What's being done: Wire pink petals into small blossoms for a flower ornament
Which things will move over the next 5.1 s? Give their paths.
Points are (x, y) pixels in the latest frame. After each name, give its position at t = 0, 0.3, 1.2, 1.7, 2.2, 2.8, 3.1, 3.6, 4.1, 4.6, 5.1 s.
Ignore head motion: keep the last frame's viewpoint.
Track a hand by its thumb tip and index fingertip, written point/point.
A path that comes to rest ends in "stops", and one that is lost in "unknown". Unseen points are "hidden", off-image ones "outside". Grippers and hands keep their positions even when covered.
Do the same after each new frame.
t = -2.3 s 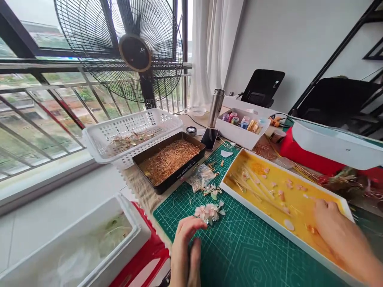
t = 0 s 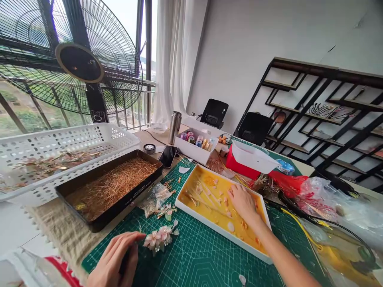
small handful of pink petals: hidden hidden (258, 206) (252, 209) (252, 214) (256, 217) (272, 221) outside outside stops
left hand: (137, 249)/(142, 240) (137, 250)/(143, 241) (136, 254)/(142, 244) (136, 251)/(142, 243) (137, 251)/(143, 242) (138, 252)/(144, 244) (137, 252)/(144, 244) (139, 252)/(145, 243) (138, 253)/(144, 245) (137, 255)/(145, 248) (137, 254)/(146, 249)
right hand: (229, 192)/(231, 190) (232, 195)/(234, 192) (251, 190)/(247, 191) (257, 196)/(249, 194) (252, 201)/(247, 199) (250, 204)/(247, 205) (263, 207)/(261, 211) (251, 283)/(242, 273) (245, 205)/(246, 199) (246, 206)/(247, 201) (240, 200)/(241, 197)

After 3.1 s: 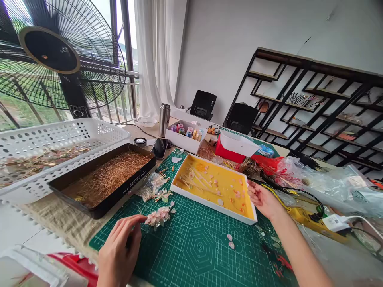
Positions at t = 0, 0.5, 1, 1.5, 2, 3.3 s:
small handful of pink petals: (254, 194) (238, 247) (241, 245) stops
right hand: (246, 183)/(245, 187) (236, 239)/(230, 234) (232, 185)/(233, 180) (233, 186)/(234, 182) (228, 181)/(229, 179) (228, 182)/(230, 181)

